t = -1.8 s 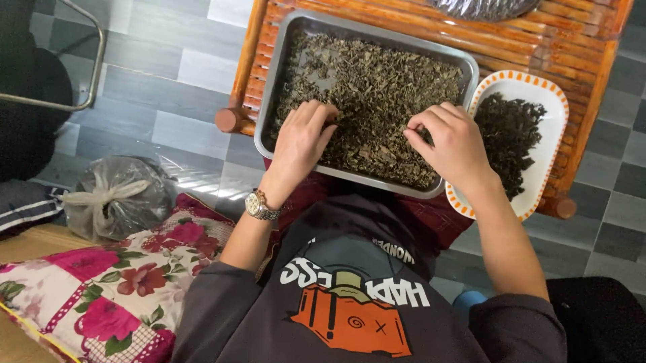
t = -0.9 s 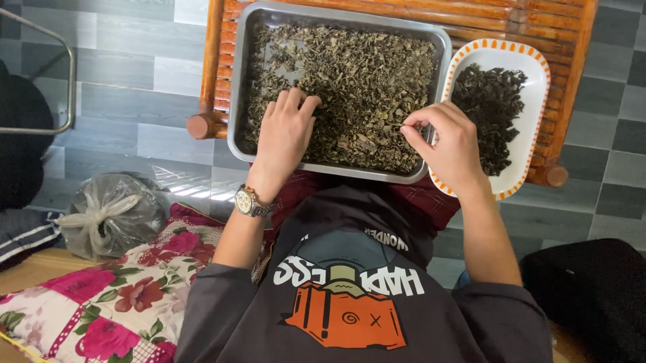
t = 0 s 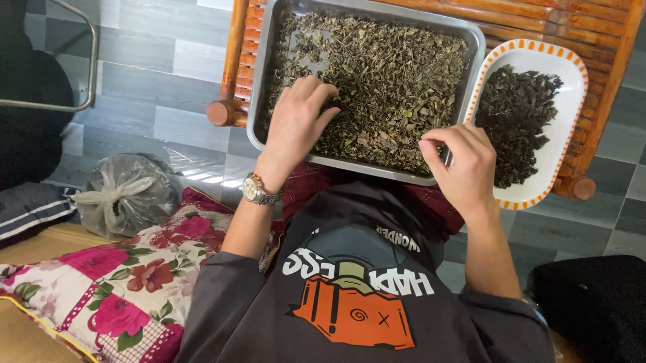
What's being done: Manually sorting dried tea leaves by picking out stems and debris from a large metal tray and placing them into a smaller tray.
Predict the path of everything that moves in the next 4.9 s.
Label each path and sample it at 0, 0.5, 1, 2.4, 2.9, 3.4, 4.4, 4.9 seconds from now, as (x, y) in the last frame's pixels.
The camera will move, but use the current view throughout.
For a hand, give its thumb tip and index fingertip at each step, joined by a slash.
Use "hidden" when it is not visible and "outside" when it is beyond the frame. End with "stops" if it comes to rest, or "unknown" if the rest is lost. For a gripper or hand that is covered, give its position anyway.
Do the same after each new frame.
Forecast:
left hand: (335, 108)/(334, 97) (333, 100)/(332, 96) (329, 105)/(334, 96) (353, 138)/(347, 117) (349, 117)/(352, 101) (374, 94)/(370, 82) (388, 104)/(381, 93) (358, 111)/(367, 101)
right hand: (423, 137)/(424, 138) (422, 144)/(424, 145) (416, 146)/(416, 148) (519, 136)/(524, 150) (520, 131)/(526, 126) (506, 133)/(512, 126) (510, 130)/(512, 123) (482, 146)/(494, 136)

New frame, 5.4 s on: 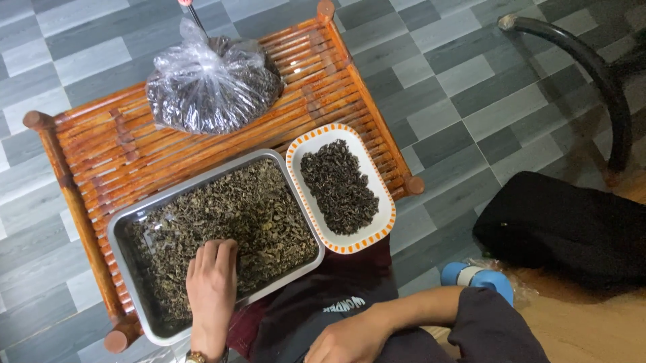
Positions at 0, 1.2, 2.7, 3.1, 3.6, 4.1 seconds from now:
left hand: (235, 249)/(231, 244) (211, 254)/(213, 251) (234, 215)/(237, 207) (231, 210)/(237, 201) (231, 215)/(237, 209) (257, 240)/(252, 237)
right hand: outside (305, 319)/(307, 309) (299, 227)/(293, 217) (323, 218)/(319, 214) (331, 219)/(328, 214) (296, 241)/(298, 230)

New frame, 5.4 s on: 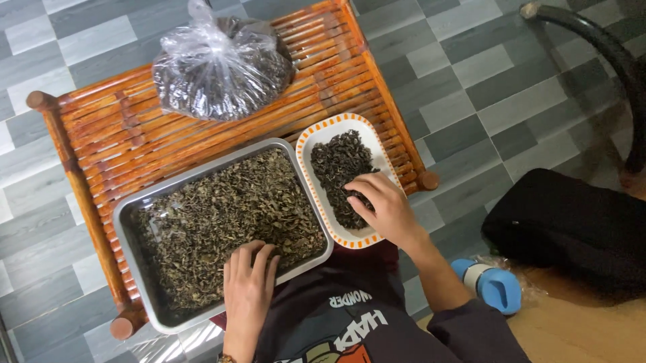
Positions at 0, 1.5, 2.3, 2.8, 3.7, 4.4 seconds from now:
left hand: (276, 259)/(270, 247) (249, 268)/(245, 263) (264, 252)/(259, 250) (263, 246)/(258, 245) (271, 253)/(263, 254) (256, 253)/(257, 253)
right hand: (349, 198)/(347, 189) (253, 262)/(252, 245) (262, 251)/(270, 244) (274, 246)/(280, 237) (274, 245)/(278, 243) (283, 240)/(282, 235)

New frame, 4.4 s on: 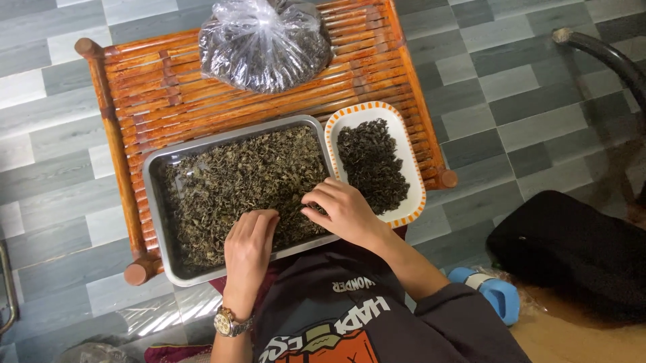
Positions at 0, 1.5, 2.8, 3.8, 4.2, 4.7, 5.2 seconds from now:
left hand: (275, 217)/(277, 217) (252, 234)/(258, 215) (256, 214)/(253, 198) (253, 212)/(252, 202) stops
right hand: (303, 209)/(303, 204) (283, 149)/(286, 149) (491, 182)/(436, 192) (393, 134)/(363, 137) (396, 131)/(366, 135) (383, 138)/(355, 142) (335, 140)/(328, 133)

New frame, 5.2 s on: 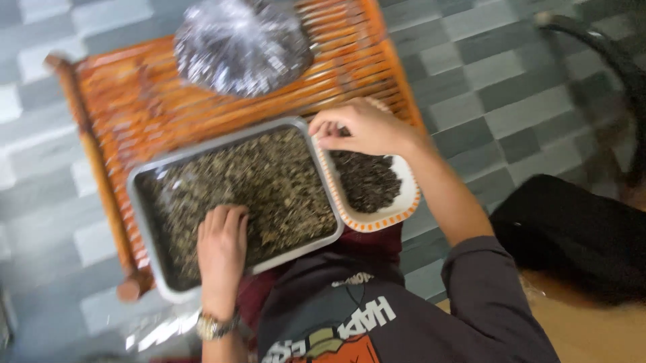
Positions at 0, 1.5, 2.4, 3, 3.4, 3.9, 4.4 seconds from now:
right hand: (319, 145)/(312, 138) (232, 152)/(231, 155) (267, 166)/(254, 156) (263, 168)/(253, 163) (260, 170)/(248, 167) (263, 168)/(249, 168) (257, 171)/(252, 172)

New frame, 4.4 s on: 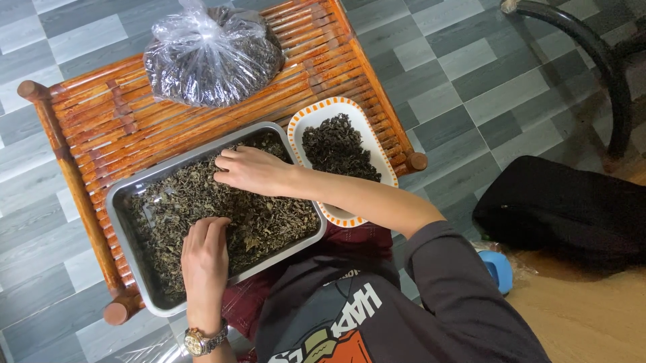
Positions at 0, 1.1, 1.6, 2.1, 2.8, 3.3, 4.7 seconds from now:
left hand: (221, 231)/(224, 221) (218, 231)/(222, 222) (212, 236)/(222, 221) (209, 178)/(208, 174) (212, 173)/(210, 175) (204, 185)/(207, 171) (218, 188)/(224, 184)
right hand: (236, 178)/(231, 180) (237, 178)/(228, 176) (245, 186)/(243, 182) (265, 172)/(267, 168) (400, 35)/(405, 14) (276, 171)/(269, 163) (275, 185)/(272, 176)

